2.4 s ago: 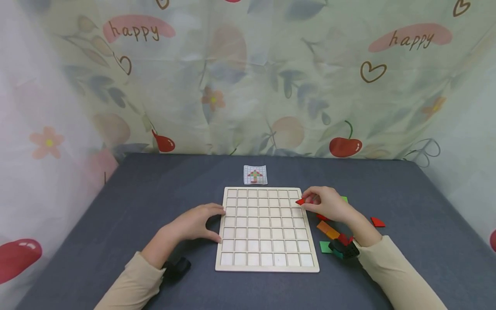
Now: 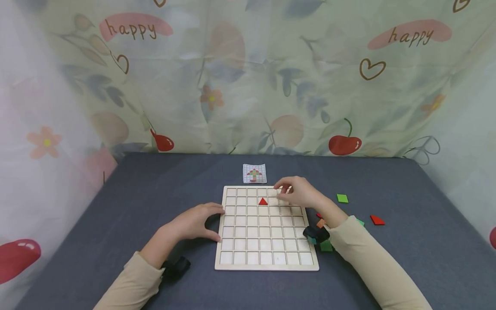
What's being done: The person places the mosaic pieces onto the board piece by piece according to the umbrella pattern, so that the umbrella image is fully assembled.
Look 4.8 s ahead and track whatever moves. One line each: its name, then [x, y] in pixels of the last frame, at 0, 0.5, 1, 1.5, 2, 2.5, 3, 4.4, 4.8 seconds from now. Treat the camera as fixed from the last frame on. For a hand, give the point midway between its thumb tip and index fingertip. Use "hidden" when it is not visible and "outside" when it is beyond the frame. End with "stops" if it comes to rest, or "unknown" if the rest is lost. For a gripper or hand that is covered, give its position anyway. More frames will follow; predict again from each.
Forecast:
red quarter-circle tile: [313, 202] [313, 202] [312, 202] [311, 202] [310, 198] [294, 200] [279, 206] [274, 209] [274, 210]
right hand: [275, 192] [309, 190] [311, 201] [308, 201] [306, 199] [290, 201] [276, 207] [271, 209] [290, 196]

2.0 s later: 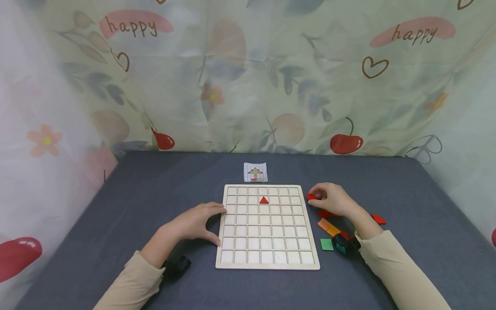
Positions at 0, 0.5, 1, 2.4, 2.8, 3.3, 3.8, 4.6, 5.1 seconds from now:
red quarter-circle tile: [312, 197] [295, 199] [280, 205] [274, 208] stops
red quarter-circle tile: [323, 214] [323, 214] [323, 214] [323, 214] [323, 214] [323, 214] [324, 211] [322, 203] [305, 208]
right hand: [307, 198] [291, 200] [277, 206] [272, 208] [291, 195] [313, 202] [317, 212] [316, 203] [300, 207]

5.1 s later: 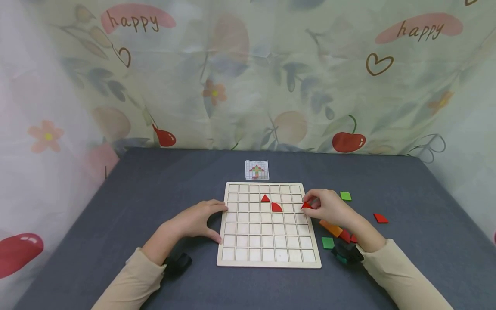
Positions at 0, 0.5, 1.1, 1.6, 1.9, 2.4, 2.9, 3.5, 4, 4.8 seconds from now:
red quarter-circle tile: [307, 206] [298, 211] [296, 212] [295, 212] [294, 214] [287, 215] stops
right hand: [301, 205] [291, 212] [288, 215] [289, 214] [289, 215] [285, 215] [287, 217] [288, 219] [301, 206] [343, 195]

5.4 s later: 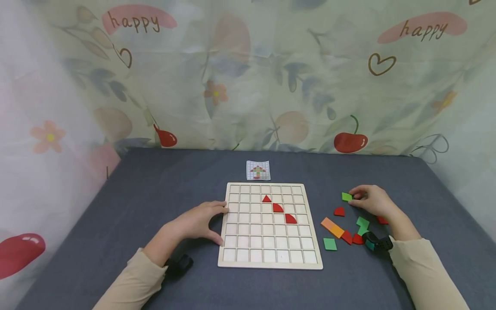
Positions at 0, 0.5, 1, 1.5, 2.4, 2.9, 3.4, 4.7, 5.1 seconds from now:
lime green square tile: [347, 196] [340, 194] [317, 196] [296, 209] [280, 217] stops
right hand: [345, 197] [338, 195] [316, 197] [297, 209] [281, 217] [281, 217] [285, 213] [328, 241] [329, 242]

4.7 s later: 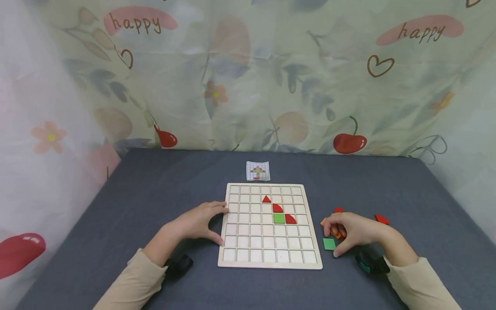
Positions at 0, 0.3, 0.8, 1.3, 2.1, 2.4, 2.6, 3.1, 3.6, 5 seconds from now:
green square tile: [329, 244] [329, 245] [328, 238] [310, 218] [279, 209] [271, 207] [268, 207] stops
right hand: [328, 241] [329, 243] [327, 238] [309, 220] [278, 210] [271, 207] [268, 207] [266, 208] [275, 201] [322, 223]

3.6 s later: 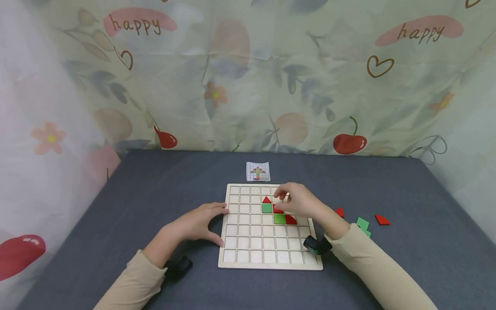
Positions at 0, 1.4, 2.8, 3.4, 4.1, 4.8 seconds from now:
orange square tile: hidden [327, 224] [303, 218] [281, 218] [267, 217] [267, 219]
right hand: [275, 202] [322, 223] [300, 218] [279, 218] [265, 218] [265, 218]

